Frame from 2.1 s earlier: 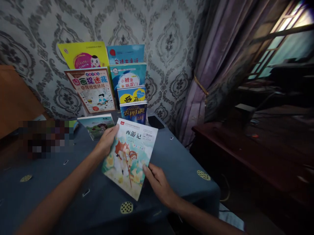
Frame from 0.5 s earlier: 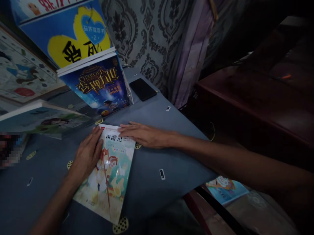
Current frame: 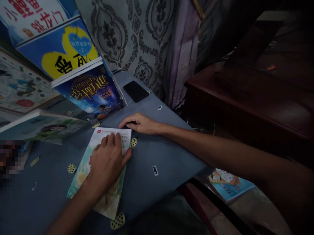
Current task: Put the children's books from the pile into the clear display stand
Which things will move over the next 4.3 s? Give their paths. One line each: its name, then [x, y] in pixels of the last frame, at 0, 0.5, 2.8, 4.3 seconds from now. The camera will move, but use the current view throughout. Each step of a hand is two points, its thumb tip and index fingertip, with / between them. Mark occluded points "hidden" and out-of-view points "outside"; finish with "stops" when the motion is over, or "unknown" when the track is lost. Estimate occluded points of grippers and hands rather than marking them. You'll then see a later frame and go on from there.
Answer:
left hand: [128, 147]/[119, 136] [127, 145]/[119, 141] [121, 193]/[124, 169] [114, 139]/[118, 127]
right hand: [126, 125]/[118, 129] [122, 117]/[117, 122] [113, 154]/[119, 157] [126, 197]/[117, 175]

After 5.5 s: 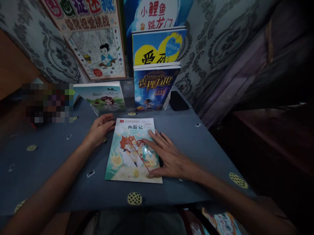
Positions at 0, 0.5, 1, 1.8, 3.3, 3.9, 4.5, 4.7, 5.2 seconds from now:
white and teal Journey to the West book: [134, 148] [134, 147] [139, 141] [128, 135] [130, 135] stops
left hand: [115, 120]/[113, 116] [119, 124]/[122, 124] [115, 119]/[122, 118] [95, 108]/[106, 101] [97, 110]/[116, 107] [101, 110]/[120, 108] [102, 114]/[120, 112] [102, 115]/[121, 113] [100, 114]/[125, 112]
right hand: [146, 179]/[141, 140] [147, 173]/[146, 134] [154, 127]/[147, 127] [155, 117]/[141, 118] [157, 123]/[143, 120] [159, 124]/[145, 122] [157, 124]/[144, 125] [156, 124]/[143, 126] [156, 123]/[142, 127]

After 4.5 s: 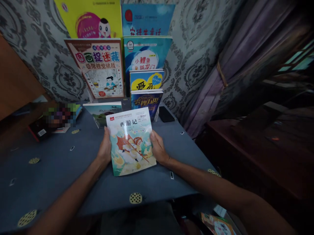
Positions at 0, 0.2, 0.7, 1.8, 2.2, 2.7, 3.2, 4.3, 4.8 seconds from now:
white and teal Journey to the West book: [131, 144] [131, 144] [130, 144] [128, 148] [129, 151] [127, 147] [123, 143] [81, 33] [93, 51]
left hand: [107, 126]/[121, 124] [107, 126]/[122, 125] [106, 125]/[124, 124] [98, 139]/[114, 139] [107, 156]/[115, 155] [103, 148]/[114, 143] [100, 144]/[109, 142] [49, 28]/[60, 53] [59, 42]/[64, 61]
right hand: [151, 132]/[141, 134] [150, 132]/[140, 134] [150, 131]/[139, 135] [150, 140]/[139, 139] [152, 145]/[147, 145] [148, 142]/[141, 139] [144, 138]/[138, 135] [113, 30]/[110, 30] unknown

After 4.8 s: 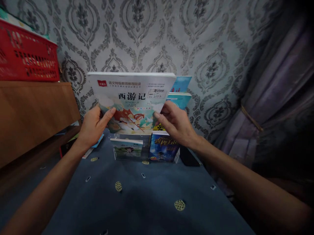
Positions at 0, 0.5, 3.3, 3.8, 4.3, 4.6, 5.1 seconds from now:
left hand: [114, 107]/[111, 113] [117, 103]/[115, 102] unknown

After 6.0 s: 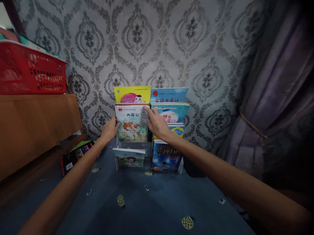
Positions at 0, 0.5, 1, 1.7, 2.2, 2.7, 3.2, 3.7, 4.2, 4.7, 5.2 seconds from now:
left hand: [119, 123]/[118, 119] [119, 124]/[118, 121] [118, 123]/[119, 120] [116, 125]/[120, 122] [118, 131]/[121, 123] [118, 133]/[121, 125] [119, 134]/[120, 124] [119, 134]/[120, 124] [116, 137]/[120, 128] [93, 157]/[87, 149] [90, 159]/[85, 153]
right hand: [149, 119]/[143, 108] [144, 129]/[138, 118] [146, 129]/[141, 122] [146, 128]/[143, 124] [144, 130]/[142, 128] [142, 130]/[145, 123] [138, 135]/[144, 129] [138, 138]/[145, 131] [136, 139]/[141, 132] [142, 157]/[136, 153] [132, 206]/[123, 208]

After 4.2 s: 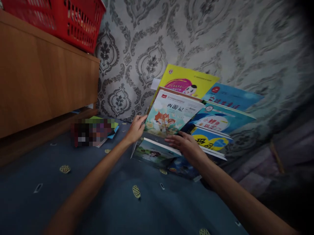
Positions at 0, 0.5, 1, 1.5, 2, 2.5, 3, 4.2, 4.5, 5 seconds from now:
black book with red edge: [90, 134] [93, 133] [92, 134] [93, 136] [91, 138] [91, 143] [87, 154] [142, 213] [141, 207] [180, 213]
left hand: [142, 125]/[148, 116] [108, 138]/[102, 128] [104, 139]/[99, 131] [104, 139]/[99, 133] [101, 143]/[98, 135] [89, 154]/[94, 146] [80, 170]/[94, 155] [119, 231]/[140, 219] [116, 222]/[143, 218] [165, 215]/[169, 210]
right hand: [169, 136]/[172, 129] [192, 165]/[185, 157] [155, 208]/[145, 206] [149, 209]/[140, 204] [152, 206]/[141, 206] [152, 206]/[141, 206] [152, 207]/[142, 207] outside/[139, 208] [145, 206]/[137, 186] [189, 196]/[167, 205]

